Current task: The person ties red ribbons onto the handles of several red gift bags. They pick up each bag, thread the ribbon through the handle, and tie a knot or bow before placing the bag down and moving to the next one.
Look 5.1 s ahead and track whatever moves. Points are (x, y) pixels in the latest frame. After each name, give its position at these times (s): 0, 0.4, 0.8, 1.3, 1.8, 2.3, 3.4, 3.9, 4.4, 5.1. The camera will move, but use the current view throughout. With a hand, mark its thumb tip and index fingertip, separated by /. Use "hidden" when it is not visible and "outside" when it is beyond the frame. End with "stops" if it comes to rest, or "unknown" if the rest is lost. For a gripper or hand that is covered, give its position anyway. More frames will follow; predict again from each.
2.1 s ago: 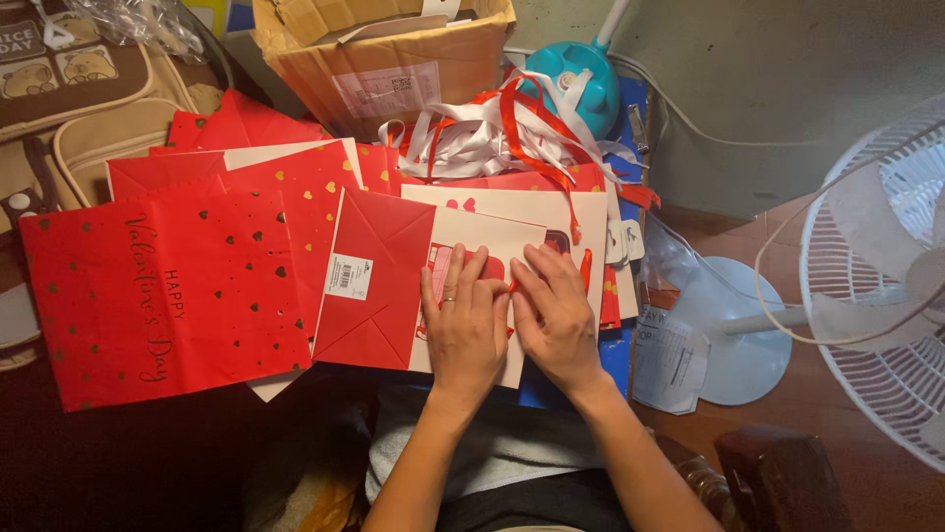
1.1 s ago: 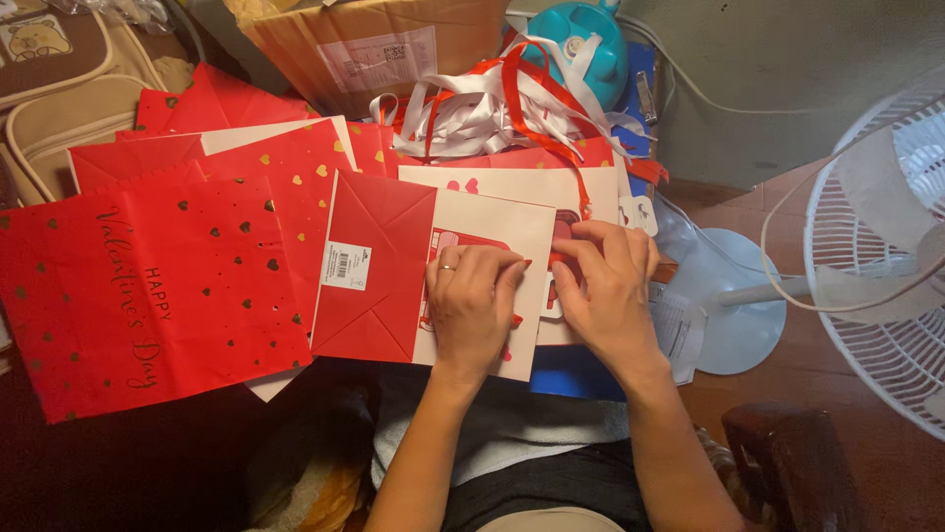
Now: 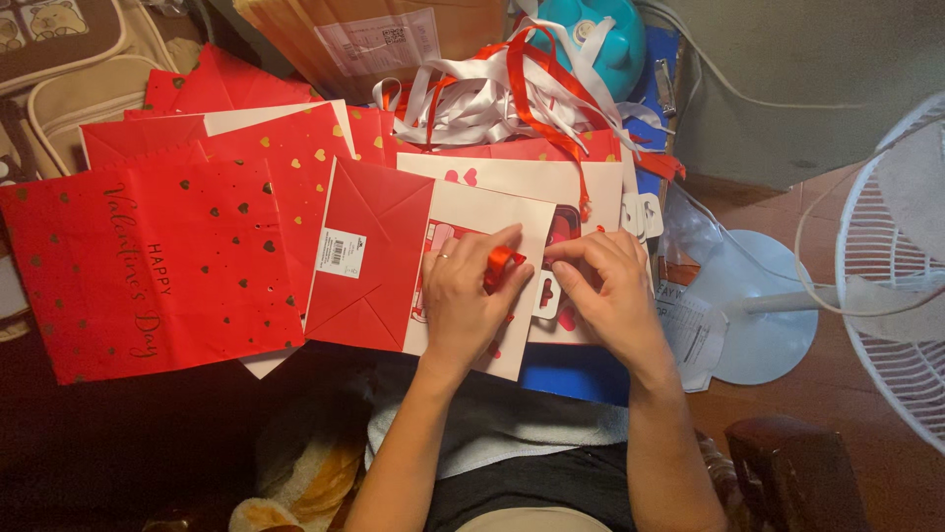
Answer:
white gift bag with red base and barcode sticker: (428, 266) (421, 266) (418, 262) (414, 261) (418, 259) (423, 255) (406, 248) stops
red satin ribbon: (499, 266) (470, 281) (464, 283) (448, 283) (441, 280) (476, 237) (465, 225) (464, 231) (449, 231) (411, 261)
left hand: (530, 269)/(514, 236) (504, 260)/(497, 259) (500, 260)/(496, 256) (483, 254)/(483, 253) (475, 251)/(472, 249) (510, 321)/(507, 296) (495, 283)/(481, 277) stops
right hand: (554, 271)/(552, 257) (538, 279)/(534, 248) (529, 266)/(538, 253) (512, 261)/(520, 255) (513, 264)/(519, 258) (503, 280)/(518, 238) (536, 270)/(533, 265) (510, 281)/(515, 277) (509, 283)/(514, 275) (523, 261)/(527, 260)

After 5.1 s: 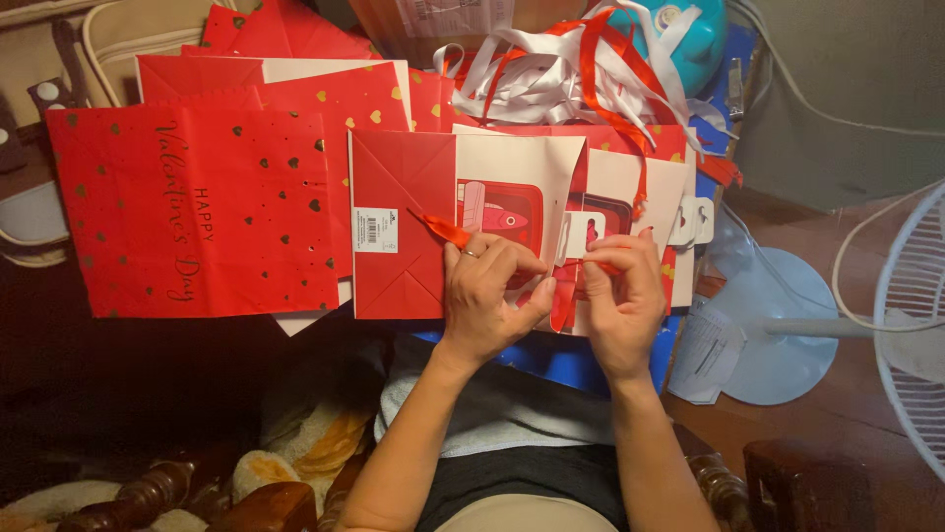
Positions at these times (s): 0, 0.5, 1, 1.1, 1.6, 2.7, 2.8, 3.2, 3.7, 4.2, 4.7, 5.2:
white gift bag with red base and barcode sticker: (462, 228) (462, 226) (462, 227) (463, 226) (462, 226) (468, 227) (468, 227) (465, 225) (456, 232) (454, 231) (495, 212) (269, 152)
red satin ribbon: (470, 244) (585, 272) (583, 272) (608, 280) (578, 248) (605, 243) (605, 243) (592, 249) (697, 197) (570, 53) stops
left hand: (550, 283)/(536, 274) (551, 280)/(535, 271) (552, 281)/(537, 268) (552, 279)/(536, 270) (553, 282)/(539, 253) (545, 277)/(544, 267) (541, 278)/(542, 268) (541, 277)/(539, 272) (519, 286)/(512, 246) (506, 286)/(500, 246) (523, 347)/(518, 351) (381, 315)/(374, 316)
right hand: (584, 258)/(588, 257) (567, 262)/(576, 256) (558, 275)/(567, 267) (570, 263)/(578, 259) (560, 269)/(570, 262) (570, 274)/(571, 260) (570, 273)/(571, 256) (573, 279)/(575, 274) (651, 212)/(643, 197) (602, 178)/(624, 130) (606, 234)/(651, 161) (379, 150)/(405, 66)

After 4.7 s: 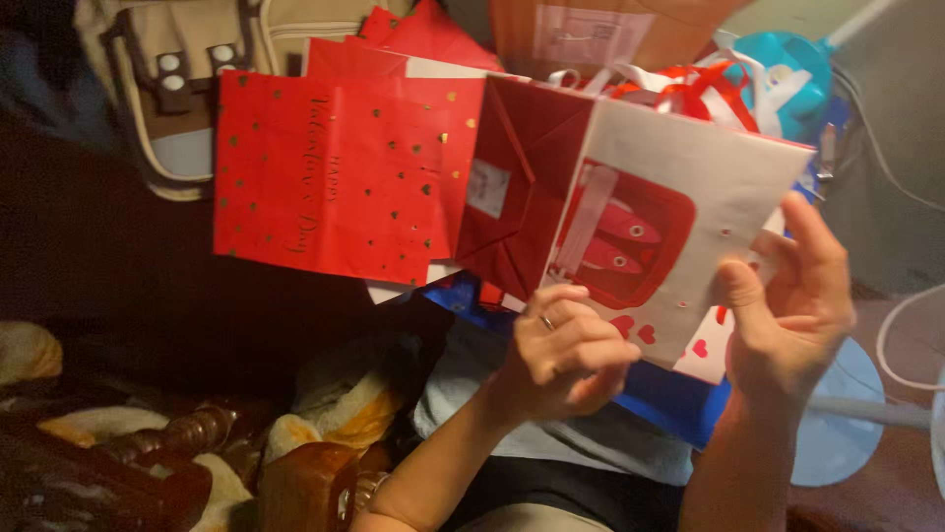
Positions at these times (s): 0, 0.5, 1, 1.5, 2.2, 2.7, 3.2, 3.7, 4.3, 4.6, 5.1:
white gift bag with red base and barcode sticker: (620, 225) (417, 140) (337, 155) stops
white 'Packed with Love' gift bag: (706, 343) (706, 343) (706, 343) (650, 262) (657, 268) (730, 269) (564, 239) (557, 233) (541, 222) (547, 232) (574, 220)
red satin ribbon: (722, 312) (722, 312) (722, 312) (722, 312) (722, 312) (812, 327) (587, 260) (570, 259) (577, 260) (617, 280) (629, 262)
left hand: (622, 354)/(626, 354) (493, 299)/(494, 298) (474, 254)/(474, 245) (591, 313)/(607, 298) (627, 318)/(641, 304) (664, 348)/(689, 337) (580, 267)/(566, 254) (560, 262)/(557, 266) (564, 250)/(556, 253) (581, 264)/(574, 263) (594, 247)/(585, 247)
right hand: (722, 263)/(783, 203) (526, 153)/(564, 85) (495, 219)/(496, 169) (687, 287)/(707, 254) (697, 322)/(752, 283) (790, 331)/(796, 327) (607, 306)/(598, 275) (582, 265)/(584, 239) (581, 264)/(583, 254) (607, 294)/(611, 273) (667, 294)/(669, 263)

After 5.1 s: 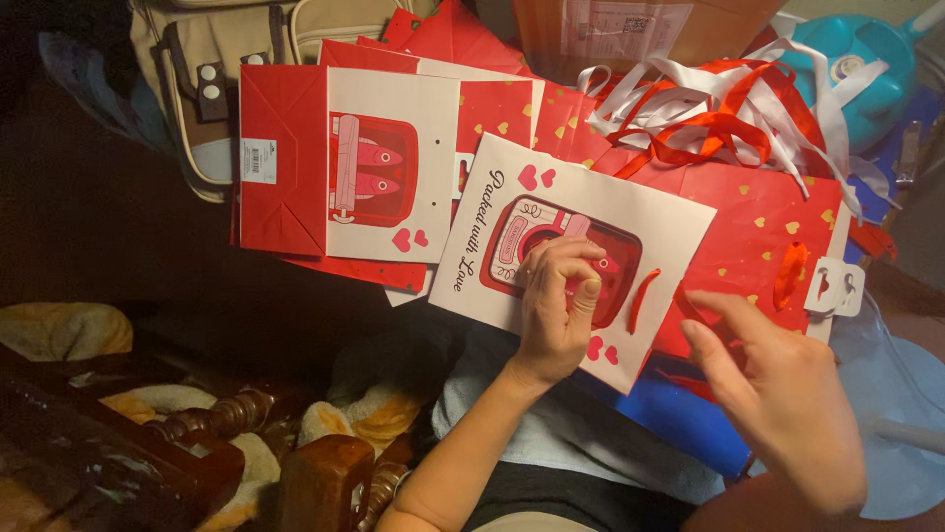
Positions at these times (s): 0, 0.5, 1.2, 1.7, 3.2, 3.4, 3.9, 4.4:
white 'Packed with Love' gift bag: (569, 259) (566, 255) (565, 261) (553, 265) stops
red satin ribbon: (642, 299) (650, 280) (628, 283) (625, 279) (618, 289) (617, 270) (594, 266) (583, 264)
left hand: (603, 278)/(594, 277) (665, 303)/(656, 262) (627, 283)/(620, 272) (630, 284)/(624, 262) (624, 272)/(618, 264) (621, 271)/(613, 250) (609, 267)/(604, 248) (613, 265)/(606, 254)
right hand: (687, 335)/(694, 298) (693, 281)/(702, 256) (686, 285)/(702, 260) (664, 286)/(667, 268) (651, 286)/(653, 277) stops

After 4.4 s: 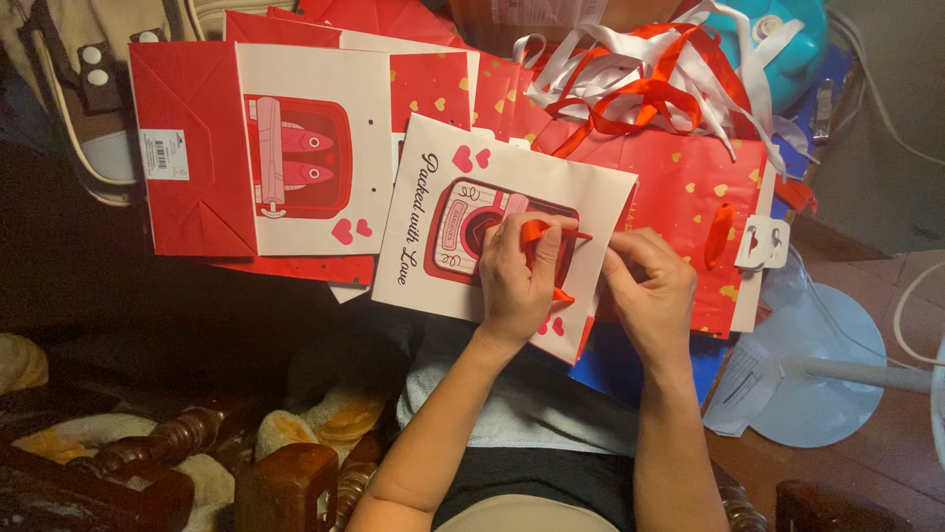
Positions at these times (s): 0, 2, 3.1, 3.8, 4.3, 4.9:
red satin ribbon: (537, 232) (544, 255) (558, 255) (567, 265) stops

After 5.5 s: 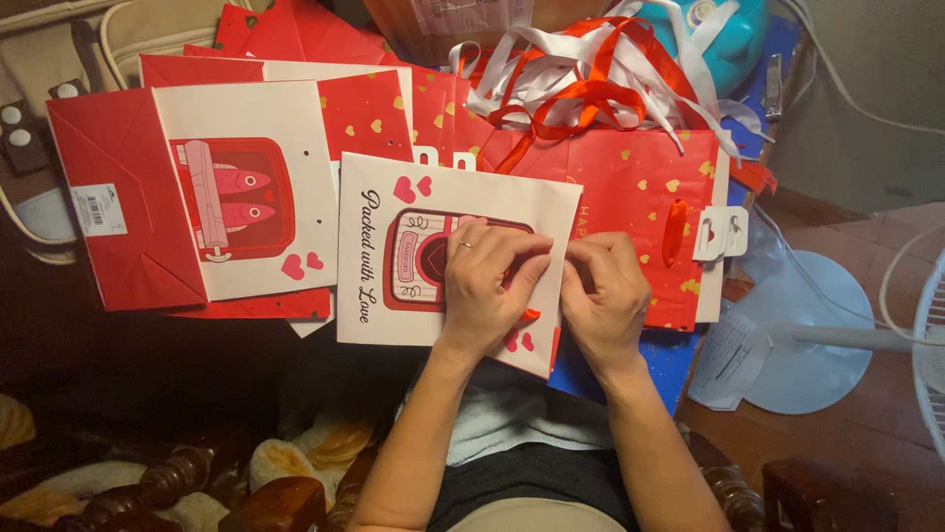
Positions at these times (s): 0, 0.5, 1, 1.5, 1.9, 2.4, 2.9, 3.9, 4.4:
white 'Packed with Love' gift bag: (455, 260) (456, 262) (452, 265) (452, 268) (453, 269) (458, 271) (441, 267) stops
red satin ribbon: (524, 281) (523, 286) (525, 288) (521, 298) (522, 298) (503, 270) (469, 245) (466, 244) (544, 289)
left hand: (544, 257)/(539, 247) (550, 261)/(543, 250) (530, 254)/(522, 252) (541, 265)/(542, 253) (534, 259)/(527, 253) (548, 329)/(547, 295) (542, 305)/(524, 294) stops
right hand: (562, 259)/(565, 248) (567, 261)/(567, 251) (549, 265)/(555, 252) (560, 264)/(563, 255) (560, 264)/(564, 257) (566, 261)/(572, 252) (566, 308)/(557, 270) (554, 303)/(557, 286) (551, 305)/(560, 283)

